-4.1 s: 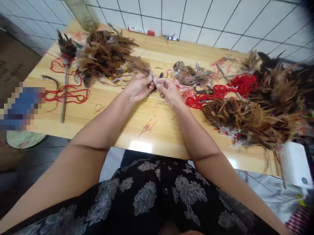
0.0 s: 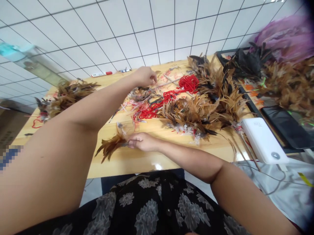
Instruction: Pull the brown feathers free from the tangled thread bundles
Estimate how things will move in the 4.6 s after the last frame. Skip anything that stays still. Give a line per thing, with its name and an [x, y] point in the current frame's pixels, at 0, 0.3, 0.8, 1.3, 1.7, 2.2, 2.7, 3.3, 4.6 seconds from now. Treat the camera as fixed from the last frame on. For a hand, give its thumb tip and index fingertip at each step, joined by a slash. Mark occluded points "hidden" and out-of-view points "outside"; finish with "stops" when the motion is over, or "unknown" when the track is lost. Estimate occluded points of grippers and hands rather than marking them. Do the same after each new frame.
small bunch of brown feathers: [113, 144] [114, 142] [113, 140] [125, 132] [142, 104] [114, 86] [130, 78] [147, 80] [119, 101]
thin whitish string: hidden [162, 86] [159, 82] [139, 81] [126, 100] [114, 106] [132, 117] [136, 110] [126, 115]
left hand: [153, 82]/[156, 82] [157, 89]/[161, 90] [154, 84]/[153, 81] [135, 85]/[132, 81] [120, 99]/[117, 100] [106, 105]/[110, 105] [125, 119]/[127, 117] [126, 113]/[126, 113] [126, 111]/[116, 109]
right hand: [126, 145]/[131, 147] [125, 145]/[132, 147] [125, 143]/[132, 146] [124, 142]/[136, 139] [141, 112]/[143, 117] [118, 102]/[121, 103] [135, 98]/[141, 103] [141, 97]/[148, 100] [125, 113]/[121, 118]

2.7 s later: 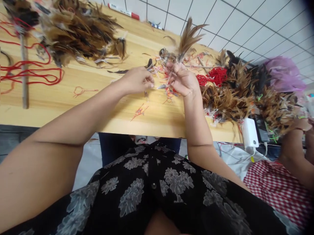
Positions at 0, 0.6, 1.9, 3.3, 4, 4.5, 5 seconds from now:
small bunch of brown feathers: [185, 44] [198, 55] [155, 63] [163, 63] [156, 65] stops
thin whitish string: [161, 87] [166, 81] [155, 82] [157, 75] [156, 81] stops
left hand: [151, 86]/[152, 85] [150, 80]/[149, 80] [155, 78]/[147, 71] [156, 76]/[150, 72] [155, 80]/[149, 77] [159, 79]/[150, 77] [158, 80]/[148, 76]
right hand: [173, 67]/[181, 76] [179, 70]/[187, 76] [154, 80]/[154, 83] [158, 80]/[160, 83] [151, 78]/[155, 86] [148, 78]/[153, 85] [151, 80]/[156, 86]

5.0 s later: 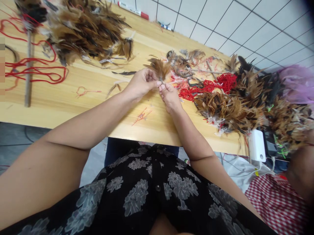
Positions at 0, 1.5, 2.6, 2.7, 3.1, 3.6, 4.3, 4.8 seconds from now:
small bunch of brown feathers: [160, 69] [144, 61] [152, 65] [152, 65] [154, 65] [153, 68] [160, 73] [177, 67]
thin whitish string: [161, 84] [158, 78] [161, 81] [161, 82] [161, 83] [159, 84] [161, 88] [151, 71]
left hand: [163, 83]/[153, 79] [160, 72]/[153, 75] [166, 79]/[157, 83] [165, 82]/[158, 83] [166, 83]/[158, 82] [165, 83]/[156, 81] [170, 88]/[162, 82] [128, 74]/[128, 74]
right hand: [156, 83]/[160, 89] [153, 85]/[162, 73] [145, 86]/[155, 66] [145, 86]/[155, 65] [147, 87]/[154, 70] [147, 81]/[155, 87] [153, 84]/[163, 90] [166, 79]/[174, 85]

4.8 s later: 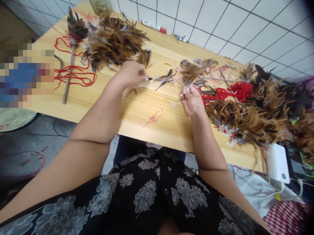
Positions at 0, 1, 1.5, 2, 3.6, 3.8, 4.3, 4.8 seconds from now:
small bunch of brown feathers: [189, 75] [188, 75] [176, 81] [184, 77] [171, 83] [187, 74] stops
thin whitish string: [164, 78] [167, 81] [175, 92] [178, 93] [174, 95] [176, 92] [176, 92] [172, 91]
left hand: [144, 80]/[143, 80] [156, 78]/[151, 82] [167, 89]/[165, 89] [168, 97]/[168, 100] [173, 86]/[163, 89] [175, 91]/[168, 94] [180, 89]/[171, 94] [179, 90]/[173, 89]
right hand: [178, 86]/[186, 92] [178, 88]/[182, 91] [170, 89]/[176, 98] [181, 85]/[183, 94] [170, 90]/[175, 96] [174, 98]/[180, 92] [171, 98]/[177, 93] [168, 93]/[175, 93]

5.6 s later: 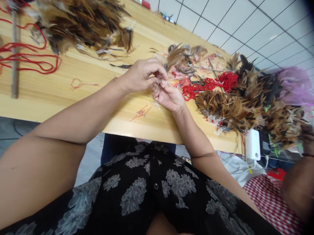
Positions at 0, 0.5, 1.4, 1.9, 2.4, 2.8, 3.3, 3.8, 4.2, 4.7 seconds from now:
small bunch of brown feathers: [173, 61] [171, 61] [170, 59] [169, 59] [170, 60] [170, 59] [170, 60] [172, 63] [172, 62] [157, 53]
thin whitish string: [158, 83] [156, 86] [159, 79] [156, 77] [160, 82] [160, 76] [161, 78] [161, 79] [161, 79] [158, 75]
left hand: [167, 80]/[160, 79] [167, 82]/[160, 81] [167, 77]/[159, 78] [162, 77]/[158, 74] [162, 80]/[159, 77] [162, 78]/[158, 71] [163, 77]/[158, 76] [164, 77]/[157, 75] [165, 77]/[157, 75] [164, 69]/[150, 68]

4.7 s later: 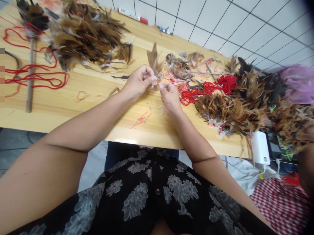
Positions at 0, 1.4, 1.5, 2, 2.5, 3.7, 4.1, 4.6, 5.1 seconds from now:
small bunch of brown feathers: [155, 63] [161, 68] [162, 69] [166, 71] [165, 71] [165, 71] [165, 69] [168, 73] [167, 72]
thin whitish string: [156, 82] [159, 85] [160, 86] [161, 89] [160, 88] [163, 88] [161, 86] [162, 88] [164, 89]
left hand: [162, 77]/[149, 77] [165, 83]/[153, 81] [165, 84]/[154, 82] [168, 90]/[156, 87] [166, 89]/[156, 86] [169, 83]/[155, 85] [168, 82]/[154, 83] [164, 89]/[157, 86] unknown

